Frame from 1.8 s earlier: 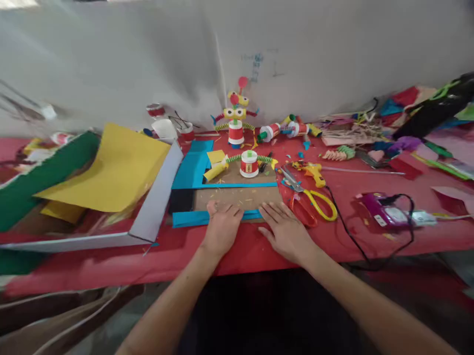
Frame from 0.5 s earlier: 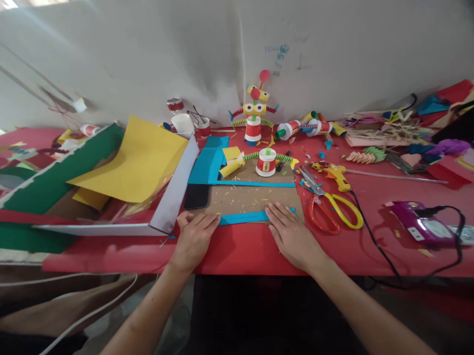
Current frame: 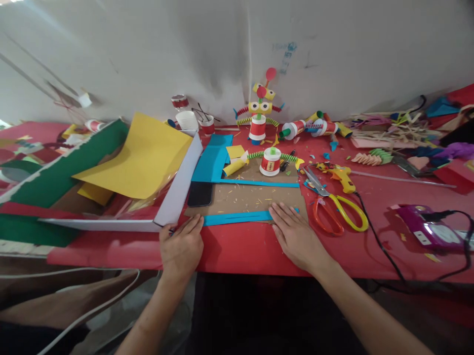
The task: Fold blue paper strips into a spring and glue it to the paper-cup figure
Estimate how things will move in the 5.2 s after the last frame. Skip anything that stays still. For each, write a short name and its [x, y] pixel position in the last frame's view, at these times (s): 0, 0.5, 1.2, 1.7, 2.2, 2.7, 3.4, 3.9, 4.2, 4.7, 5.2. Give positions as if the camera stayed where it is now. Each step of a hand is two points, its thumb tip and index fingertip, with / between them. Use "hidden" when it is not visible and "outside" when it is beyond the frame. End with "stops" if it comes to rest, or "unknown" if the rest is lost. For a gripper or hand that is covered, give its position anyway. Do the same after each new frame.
folded blue paper strip: [237, 218] [231, 214] [247, 215] [232, 209] [229, 188] [232, 187] [231, 187] [230, 186] [229, 190] [230, 188] [242, 181]
left hand: [196, 230]/[208, 218] [262, 231]/[269, 206] [276, 225]/[272, 212] [271, 194]/[271, 199] [270, 188]/[275, 185] [266, 185]/[272, 187] [269, 185]/[272, 184] [268, 185]/[273, 184] [268, 185]/[272, 185] [267, 185]/[272, 189] [261, 183]/[264, 186]
right hand: [276, 226]/[268, 208] [278, 227]/[268, 209] [299, 207]/[293, 201] [284, 193]/[283, 190] [278, 182]/[278, 183] [275, 191]/[275, 183] [277, 185]/[280, 185] [280, 184]/[275, 183] [283, 181]/[279, 183] [280, 188]/[270, 185] [285, 182]/[277, 183]

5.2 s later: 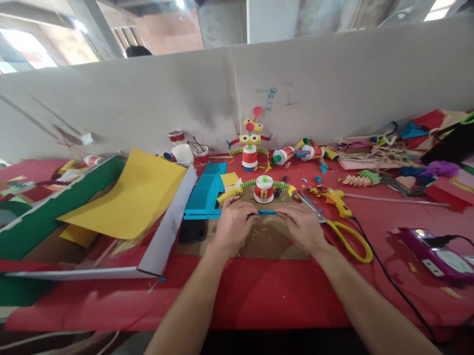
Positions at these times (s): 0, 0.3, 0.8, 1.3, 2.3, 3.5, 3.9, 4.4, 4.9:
folded blue paper strip: [237, 213] [239, 212] [241, 217] [259, 214] [240, 199] [248, 210] [255, 210] [247, 209] [250, 208]
left hand: [256, 214]/[259, 217] [254, 211]/[261, 211] [258, 217]/[265, 220] [256, 217]/[258, 220] [257, 210]/[257, 205] [205, 187]/[205, 192] [260, 209]/[256, 209] [207, 191]/[206, 192] [204, 189]/[204, 190]
right hand: [280, 213]/[272, 213] [280, 211]/[273, 212] [273, 220]/[267, 215] [278, 216]/[275, 219] [263, 215]/[261, 220] [267, 216]/[266, 223] [264, 215]/[261, 218] [267, 216]/[266, 221] [269, 213]/[267, 217]

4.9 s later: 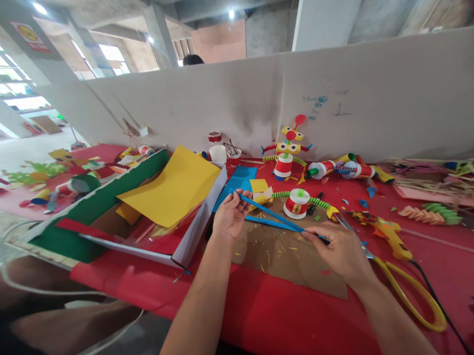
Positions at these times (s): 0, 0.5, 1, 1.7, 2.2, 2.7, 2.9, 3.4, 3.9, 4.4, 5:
folded blue paper strip: [283, 220] [276, 213] [277, 217] [269, 215] [256, 247] [271, 259] [270, 263] [267, 263] stops
yellow hot glue gun: [390, 235] [390, 235] [390, 235] [390, 235] [390, 235] [413, 226] [432, 251] [359, 268] [356, 261] [365, 255] [346, 259]
left hand: [237, 191]/[238, 192] [288, 216]/[281, 218] [226, 187]/[228, 189] [265, 211]/[269, 213] [284, 246]/[287, 251] [291, 253]/[291, 255] stops
right hand: [305, 231]/[300, 234] [300, 229]/[293, 227] [303, 230]/[298, 231] [316, 222]/[307, 223] [394, 220]/[390, 223] [395, 231]/[398, 232] [397, 258]/[400, 243] [354, 280]/[351, 274] [352, 270]/[355, 269] [362, 264]/[366, 260] [344, 268]/[349, 262]

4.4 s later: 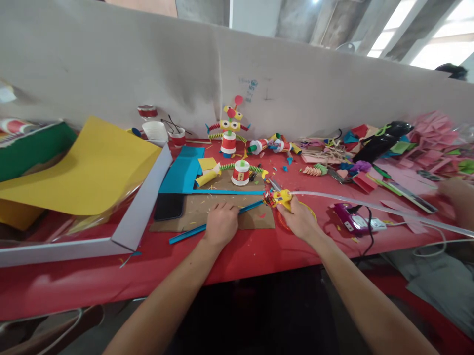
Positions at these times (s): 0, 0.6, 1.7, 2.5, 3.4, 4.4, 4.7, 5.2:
yellow hot glue gun: [281, 198] [271, 203] [290, 200] [287, 205] [285, 209] [286, 210] [286, 211] [294, 208]
left hand: [237, 211]/[237, 214] [235, 213]/[238, 214] [237, 211]/[238, 213] [228, 214]/[234, 211] [292, 227]/[293, 217] [296, 229]/[297, 217] [298, 230]/[298, 218] [298, 239]/[302, 228]
right hand: [280, 204]/[283, 202] [270, 209]/[274, 206] [311, 186]/[282, 203] [309, 204]/[275, 208] [312, 215]/[305, 213] [312, 210]/[308, 212] [311, 209]/[308, 213] [284, 213]/[280, 215]

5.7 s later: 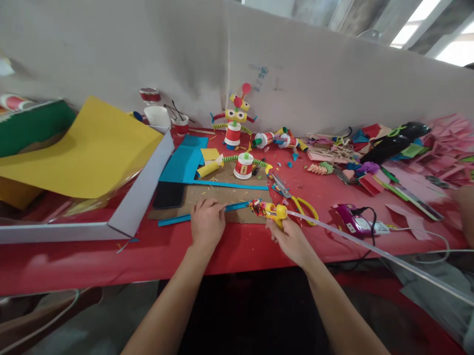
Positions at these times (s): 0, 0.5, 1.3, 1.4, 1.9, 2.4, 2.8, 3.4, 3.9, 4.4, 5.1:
folded blue paper strip: [207, 214] [204, 214] [212, 212] [213, 212] [224, 202] [255, 166] [248, 174] [248, 173] [221, 167] [227, 146] [256, 170]
yellow hot glue gun: [274, 212] [264, 210] [301, 182] stops
left hand: [222, 208]/[228, 206] [222, 209]/[229, 206] [224, 210]/[228, 213] [224, 209]/[229, 212] [231, 200]/[234, 203] [249, 174]/[249, 180] [244, 180]/[244, 185] [245, 182]/[244, 187] [231, 171]/[240, 175] [249, 171]/[251, 172] [253, 188]/[251, 194]
right hand: [268, 219]/[267, 227] [257, 217]/[260, 227] [293, 186]/[294, 195] [295, 179]/[299, 187] [273, 188]/[270, 186] [255, 170]/[255, 172] [264, 167]/[266, 170] [256, 173]/[257, 177] [254, 181]/[249, 172] [252, 178]/[247, 176] [250, 178]/[246, 183]

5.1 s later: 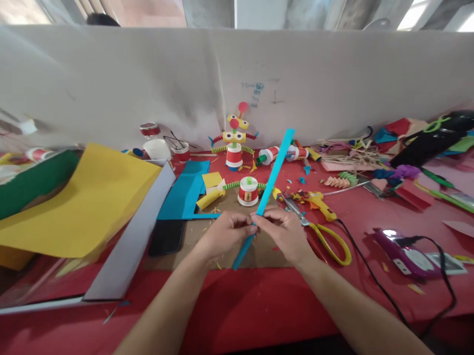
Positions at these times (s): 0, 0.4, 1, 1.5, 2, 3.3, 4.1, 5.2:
folded blue paper strip: [260, 212] [251, 227] [254, 223] [243, 225] [247, 222] [220, 255] [214, 259] [218, 257]
yellow hot glue gun: [318, 203] [318, 203] [318, 203] [318, 203] [318, 203] [311, 209] [287, 239] [294, 228]
left hand: [260, 229]/[259, 236] [239, 244]/[237, 253] [262, 224]/[261, 228] [246, 230]/[241, 236] [255, 227]/[259, 213] [238, 242]/[243, 242] stops
right hand: [254, 217]/[250, 222] [285, 190]/[287, 199] [282, 190]/[282, 198] [272, 196]/[269, 202] [267, 199]/[270, 205] [304, 227]/[308, 208] [286, 253]/[288, 240] [295, 240]/[299, 225]

